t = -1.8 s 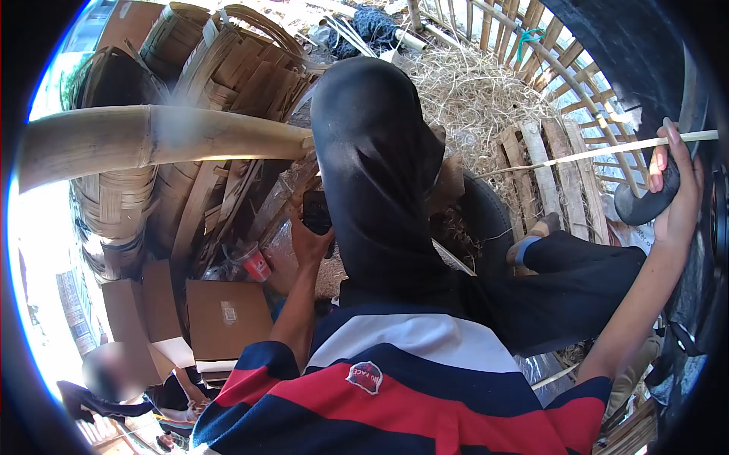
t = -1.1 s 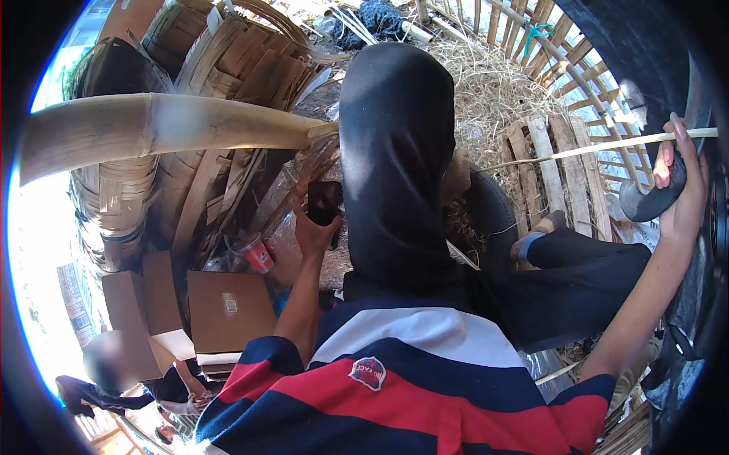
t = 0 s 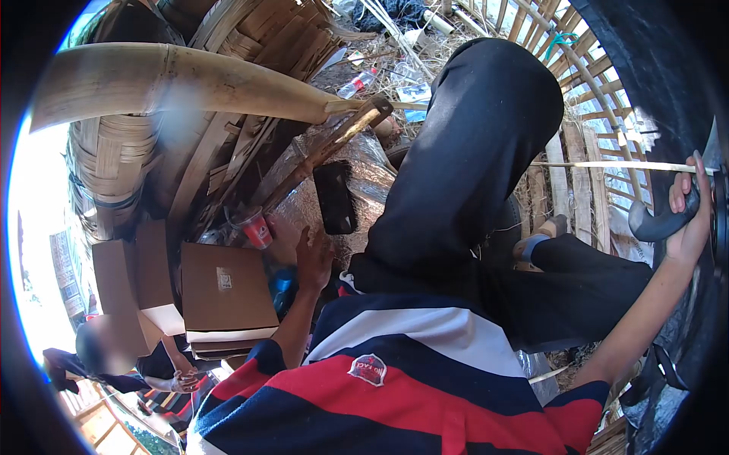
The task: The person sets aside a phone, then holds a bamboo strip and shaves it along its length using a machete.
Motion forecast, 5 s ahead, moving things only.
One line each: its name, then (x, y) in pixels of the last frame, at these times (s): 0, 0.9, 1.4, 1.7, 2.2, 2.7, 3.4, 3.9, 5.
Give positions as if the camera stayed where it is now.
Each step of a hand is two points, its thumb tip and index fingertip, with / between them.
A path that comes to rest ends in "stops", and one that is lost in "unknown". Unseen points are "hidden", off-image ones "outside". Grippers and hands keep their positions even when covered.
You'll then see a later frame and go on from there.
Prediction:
thin bamboo strip: (615, 165) (616, 168) (611, 165) (613, 165) (615, 165) (614, 164) (616, 164) (614, 165) (630, 166)
left hand: (331, 247)/(320, 228) (304, 213)/(294, 195) (319, 233)/(314, 214) (317, 230)/(311, 211) (318, 229)/(312, 210) (314, 221)/(306, 206) (351, 213)/(307, 198) (355, 212)/(305, 196) (351, 196)/(307, 180)

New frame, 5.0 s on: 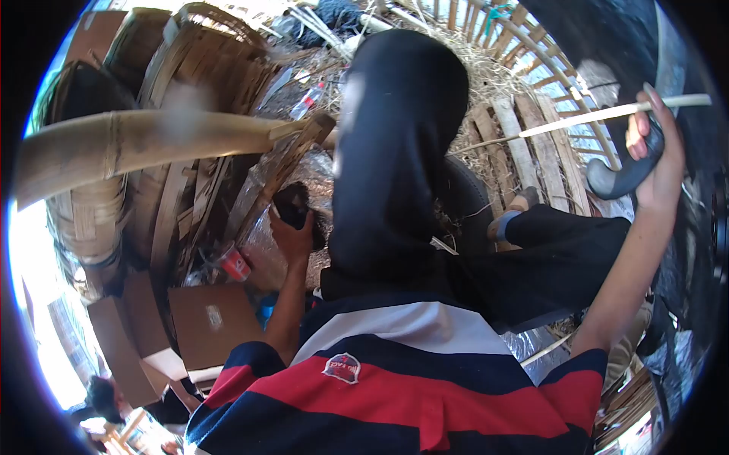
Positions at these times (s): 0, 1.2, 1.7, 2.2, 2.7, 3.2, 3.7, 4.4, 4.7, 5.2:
black smartphone: (293, 205) (287, 229) (295, 266) (295, 266) (295, 266) (295, 266) (295, 266) hidden hidden hidden
thin bamboo strip: (575, 121) (571, 115) (610, 106) (661, 139) (666, 90) (612, 7) (562, 34) outside (394, 7) (383, 9)
machete with curved black handle: (669, 80) (661, 81) (676, 84) hidden hidden (683, 86) (670, 109) (478, 113) (456, 109) (446, 116)
left hand: (311, 214)/(267, 207) (311, 239)/(264, 221) (221, 169)/(198, 161) (530, 132)/(557, 97) (630, 108)/(615, 101) (618, 38)/(614, 34) (568, 77)/(555, 61) (495, 100)/(495, 89) (473, 100)/(470, 91) (454, 95)/(454, 85)
right hand: (654, 98)/(633, 91) (647, 94)/(627, 79) (662, 86)/(641, 82) (702, 137)/(685, 132) unknown

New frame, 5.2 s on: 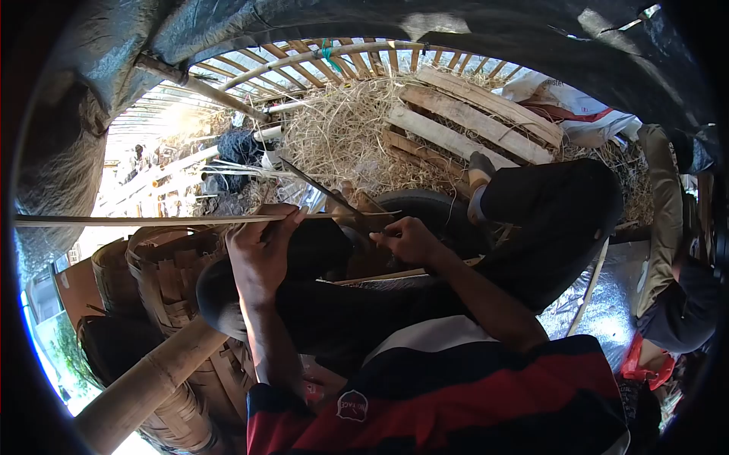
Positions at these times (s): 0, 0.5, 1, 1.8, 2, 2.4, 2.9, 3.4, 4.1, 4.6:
thin bamboo strip: (211, 220) (217, 224) (219, 207) (229, 195) (228, 199) (211, 212) (224, 222) (228, 205) stops
machete with curved black handle: (336, 198) (351, 194) (437, 171) (400, 198) (400, 196) (392, 179) (349, 184) (332, 195) (339, 190) (350, 189)
left hand: (298, 216)/(292, 209) (298, 216)/(293, 210) (306, 207)/(304, 197) (325, 206)/(323, 194) (340, 209)/(336, 204) (316, 196)/(318, 200) (318, 194)/(318, 200) (307, 193)/(312, 201) stops
right hand: (374, 238)/(380, 241) (379, 231)/(385, 238) (421, 202)/(415, 189) (412, 227)/(413, 222) (412, 227)/(415, 224) (400, 218)/(405, 210) (376, 227)/(382, 233) (372, 235)/(378, 243) (375, 229)/(380, 237) (379, 220)/(387, 229)

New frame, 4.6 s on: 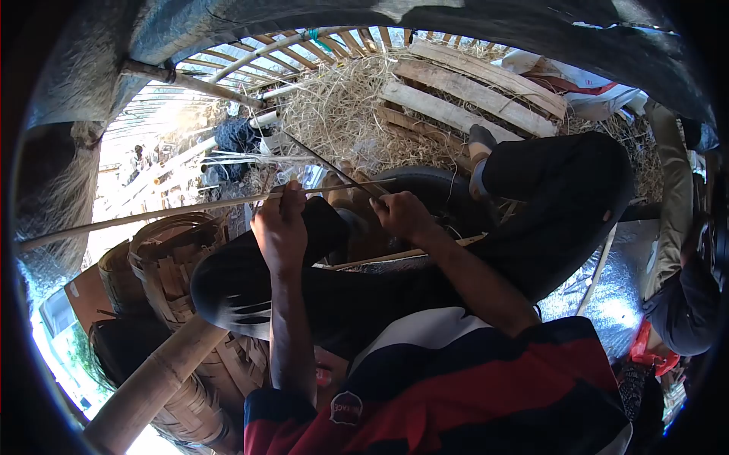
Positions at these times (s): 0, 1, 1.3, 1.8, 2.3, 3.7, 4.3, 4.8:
machete with curved black handle: (339, 172) (360, 176) (366, 177) (375, 174) (385, 173) (390, 174) (389, 173) (342, 162)
left hand: (292, 184)/(297, 188) (295, 183)/(295, 189) (291, 185)/(292, 187) (289, 181)/(291, 185) (285, 177)/(290, 186) (281, 176)/(286, 187) (279, 177)/(284, 186) (294, 182)/(290, 189)

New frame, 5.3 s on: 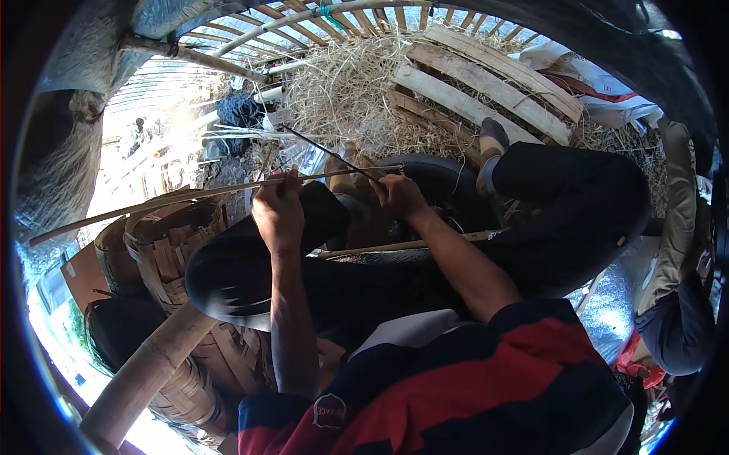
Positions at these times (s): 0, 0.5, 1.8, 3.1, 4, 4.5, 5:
thin bamboo strip: (214, 191) (216, 183) (229, 178) (221, 168) (216, 219) (206, 53) (157, 86)
machete with curved black handle: (339, 159) (340, 155) (349, 146) (426, 74) hidden hidden hidden
left hand: (294, 172)/(293, 179) (300, 170)/(298, 178) (300, 165)/(297, 177) (193, 186)/(210, 172) (292, 409)/(270, 405) (201, 143)/(284, 138) (147, 158)/(211, 168)
right hand: (375, 183)/(382, 188) (373, 177)/(381, 181) (379, 175)/(388, 183) (408, 130)/(412, 149) unknown

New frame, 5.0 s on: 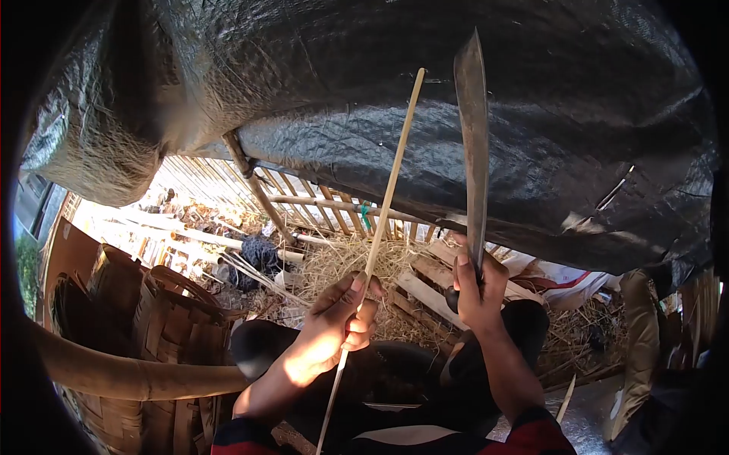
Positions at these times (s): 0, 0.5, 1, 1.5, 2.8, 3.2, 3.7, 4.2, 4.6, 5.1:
thin bamboo strip: (371, 262) (400, 278) (391, 273) (395, 277) (382, 273) (389, 278) (388, 273) (386, 276) (379, 284) (385, 267)
machete with curved black handle: (476, 176) (344, 299) (359, 292) (360, 295) (365, 287) (418, 208) (416, 207) (420, 197) (371, 263) (354, 288)
left hand: (355, 280)/(378, 295) (389, 311)/(393, 330) (384, 304)/(386, 308) (380, 314)/(387, 302) (363, 317)/(371, 311) (360, 332)/(370, 307) (365, 321)/(371, 305) (360, 332)/(368, 317) (362, 317)/(373, 322) (368, 300)/(380, 314)
right hand: (459, 258)/(456, 241) (421, 303)/(416, 274) (427, 295)/(425, 273) (420, 302)/(420, 274) (428, 290)/(427, 265) (464, 238)/(473, 227) (466, 222)/(473, 209) (467, 227)/(474, 221) (428, 281)/(434, 273) (413, 291)/(416, 267)

